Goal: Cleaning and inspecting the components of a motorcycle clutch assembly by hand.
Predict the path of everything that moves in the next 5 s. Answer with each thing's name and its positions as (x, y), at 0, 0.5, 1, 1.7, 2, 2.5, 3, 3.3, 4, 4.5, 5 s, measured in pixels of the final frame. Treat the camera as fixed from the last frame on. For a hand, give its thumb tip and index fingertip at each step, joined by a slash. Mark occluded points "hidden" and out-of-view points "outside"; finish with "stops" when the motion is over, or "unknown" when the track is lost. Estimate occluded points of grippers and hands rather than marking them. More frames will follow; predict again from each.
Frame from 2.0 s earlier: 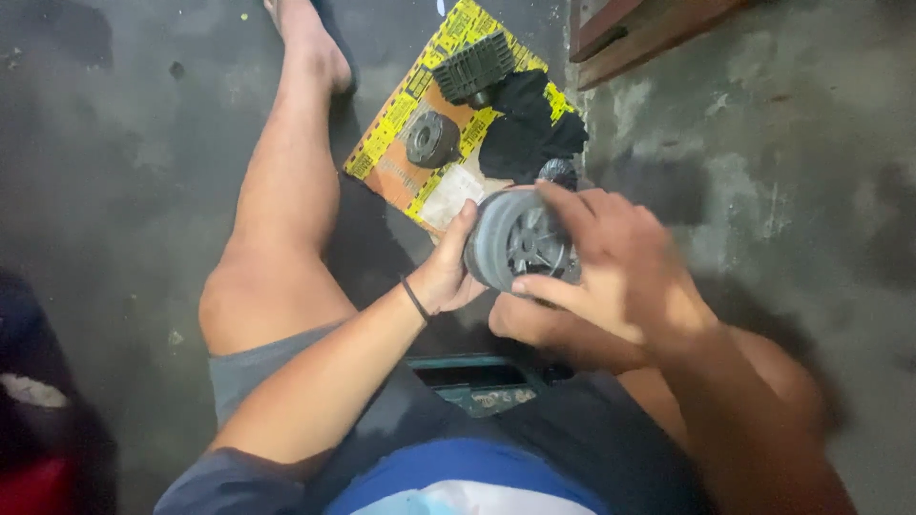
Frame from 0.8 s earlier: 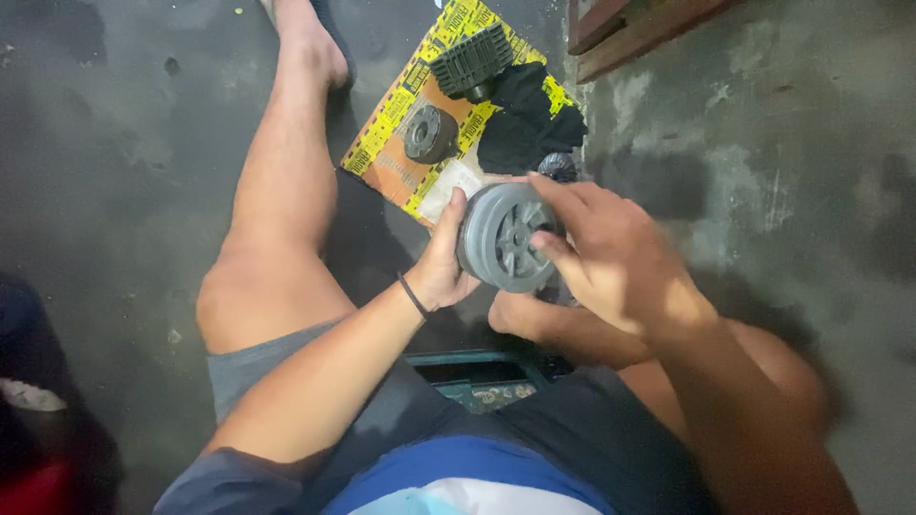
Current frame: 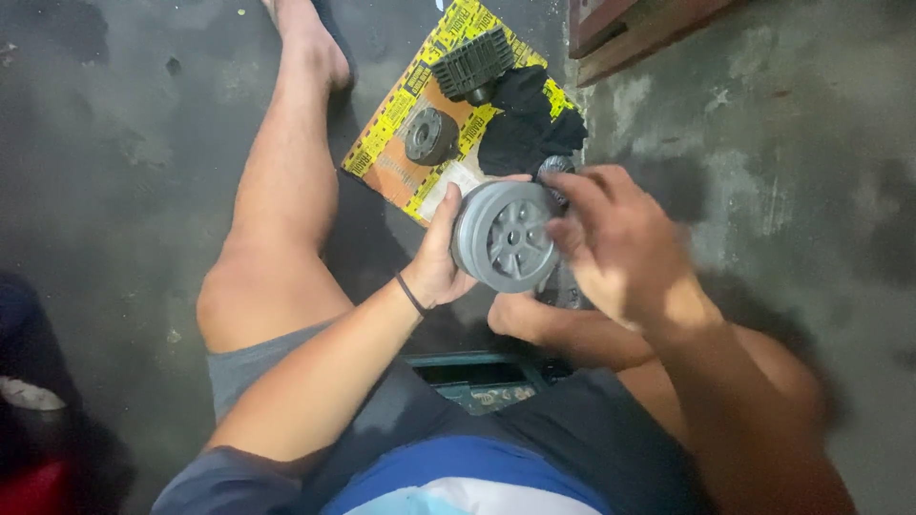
grey ribbed clutch hub with spokes and holes: (512, 236) (516, 240) (505, 222) (519, 241) (512, 225) (522, 246) (529, 248) (519, 239) (517, 236) (526, 260) (519, 230)
grey ribbed clutch plate with flat face: (465, 233) (470, 236) (458, 222) (473, 238) (465, 225) (476, 242) (482, 247) (472, 235) (467, 234) (480, 254) (472, 230)
left hand: (445, 187)/(524, 183) (454, 189)/(525, 183) (440, 178)/(511, 168) (457, 193)/(526, 189) (454, 180)/(524, 171) (463, 195)/(532, 190) (475, 200)/(540, 193) (461, 190)/(531, 184) (459, 185)/(527, 183) (470, 200)/(536, 214) (462, 176)/(528, 176)
right hand: (547, 229)/(553, 197) (558, 226)/(565, 217) (536, 269)/(551, 292) (584, 242)/(542, 180) (544, 308)/(529, 309) (595, 257)/(562, 210) (560, 281)/(500, 238) (597, 271)/(562, 245) (530, 316)/(570, 288) (555, 243)/(527, 197) (515, 308)/(517, 320)

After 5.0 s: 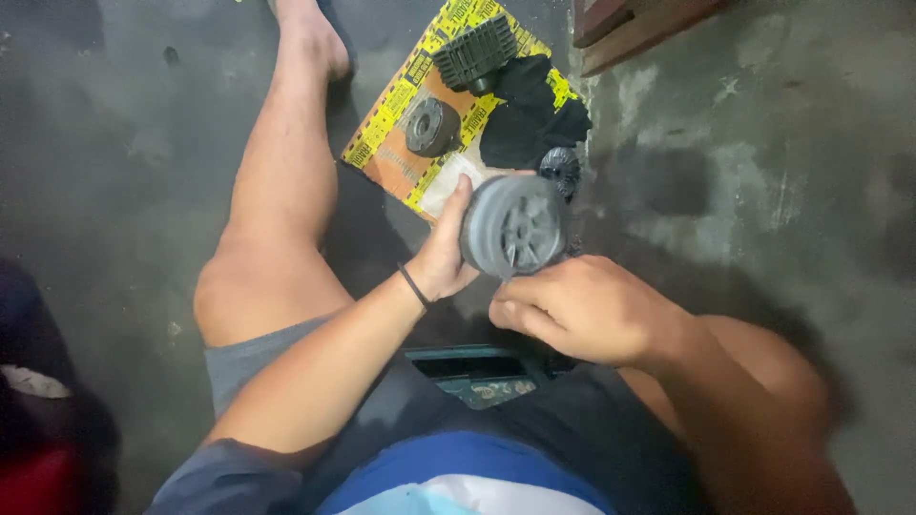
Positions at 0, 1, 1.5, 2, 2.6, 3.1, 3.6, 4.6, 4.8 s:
left hand: (460, 172)/(527, 171) (461, 183)/(518, 184) (453, 174)/(523, 176) (461, 181)/(530, 184) (467, 187)/(533, 189) (456, 179)/(525, 179) (464, 188)/(528, 180) stops
right hand: (513, 305)/(516, 317) (536, 294)/(510, 199) (542, 295)/(548, 300) (515, 306)/(531, 231) (526, 292)/(521, 228) (523, 291)/(539, 262) (505, 308)/(536, 228) (525, 291)/(523, 232) (514, 297)/(549, 268)

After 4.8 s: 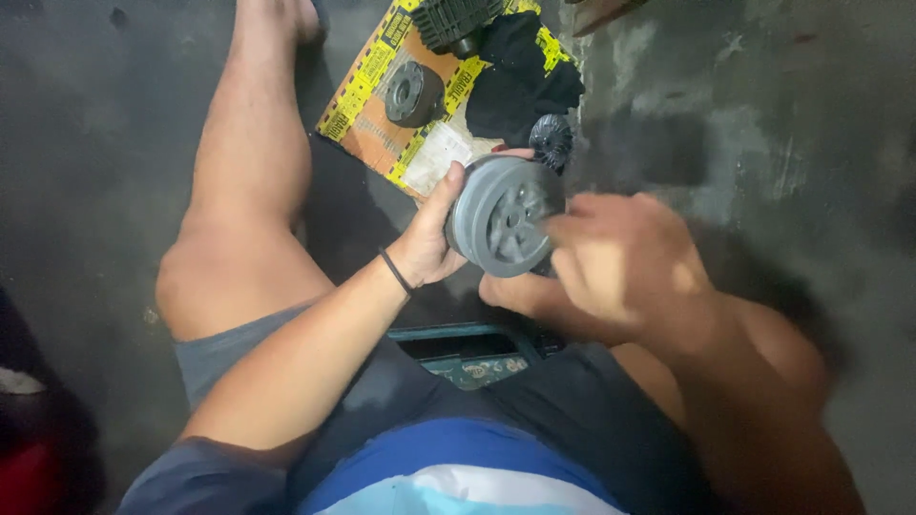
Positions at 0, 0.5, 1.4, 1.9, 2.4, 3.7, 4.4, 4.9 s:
grey ribbed clutch hub with spokes and holes: (510, 216) (511, 220) (506, 214) (504, 208) (525, 209) (655, 163) (626, 167) (533, 182)
grey ribbed clutch plate with flat face: (458, 215) (462, 219) (458, 213) (454, 208) (487, 200) (469, 165) (470, 175) (479, 181)
left hand: (456, 166)/(524, 158) (461, 170)/(527, 163) (454, 162)/(513, 148) (446, 160)/(515, 147) (480, 189)/(516, 141) (426, 151)/(480, 126) (417, 142)/(474, 129) (436, 150)/(487, 143)
right hand: (504, 282)/(541, 250) (500, 282)/(546, 255) (547, 274)/(501, 240) (537, 263)/(502, 226) (504, 284)/(512, 142) (663, 282)/(672, 53) (616, 276)/(624, 72) (538, 271)/(548, 112)

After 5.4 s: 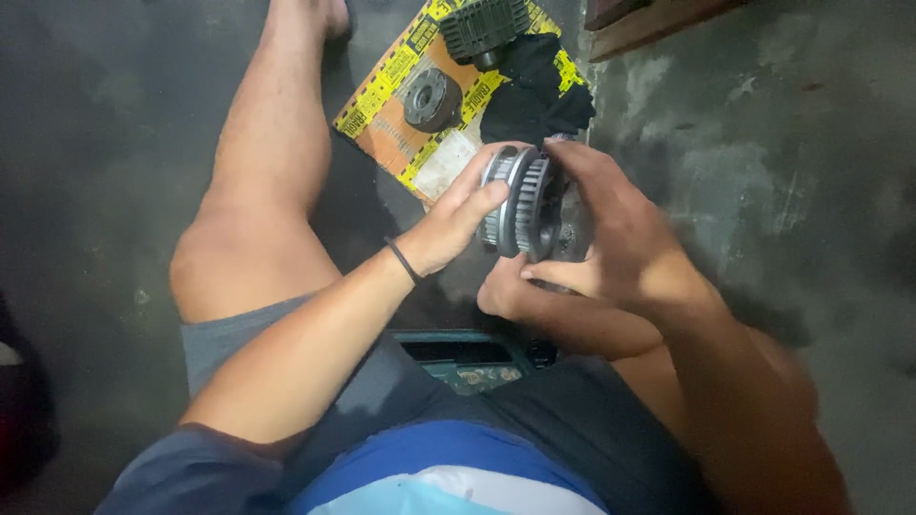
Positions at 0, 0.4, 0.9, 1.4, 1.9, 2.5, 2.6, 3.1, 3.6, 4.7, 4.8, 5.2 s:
grey ribbed clutch hub with spokes and holes: (537, 207) (528, 207) (549, 185) (531, 201) (536, 211) (531, 216) stops
grey ribbed clutch plate with flat face: (499, 200) (490, 201) (501, 189) (493, 195) (495, 202) (488, 208) (486, 215) stops
left hand: (500, 187)/(525, 153) (479, 165)/(518, 165) (470, 156)/(517, 152) (480, 168)/(521, 151) (485, 167)/(525, 162) (480, 157)/(528, 170) (478, 167)/(525, 173) (474, 167)/(526, 173) (476, 171)/(535, 181) (476, 176)/(523, 172) (476, 171)/(522, 167) (481, 173)/(531, 178)
right hand: (534, 269)/(551, 145) (531, 269)/(542, 151) (531, 263)/(569, 122) (526, 268)/(551, 145) (524, 266)/(559, 151) (513, 290)/(539, 156) (532, 287)/(533, 171) (545, 245)/(575, 157) (526, 280)/(560, 168) (524, 262)/(570, 158) (523, 288)/(546, 163) (533, 274)/(562, 162)

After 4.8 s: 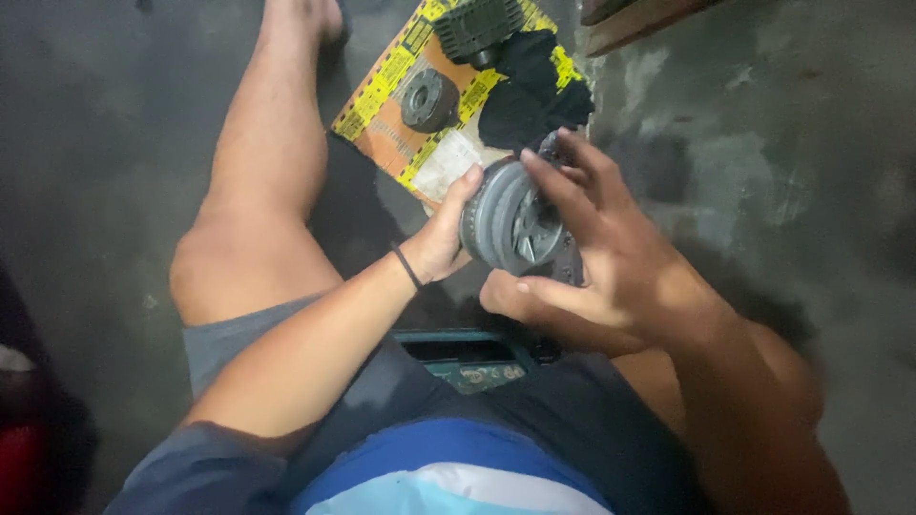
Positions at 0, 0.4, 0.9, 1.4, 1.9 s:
grey ribbed clutch hub with spokes and holes: (520, 216) (524, 219) (527, 216) (537, 214) (544, 210)
grey ribbed clutch plate with flat face: (477, 213) (480, 214) (487, 213) (502, 211) (508, 201)
left hand: (469, 171)/(515, 165) (473, 172)/(524, 176) (485, 183)/(525, 175) (512, 207)/(526, 153) (532, 262)/(525, 144)
right hand: (516, 284)/(534, 160) (526, 270)/(551, 159) (527, 275)/(537, 160) (532, 270)/(540, 143) (556, 204)/(546, 163)

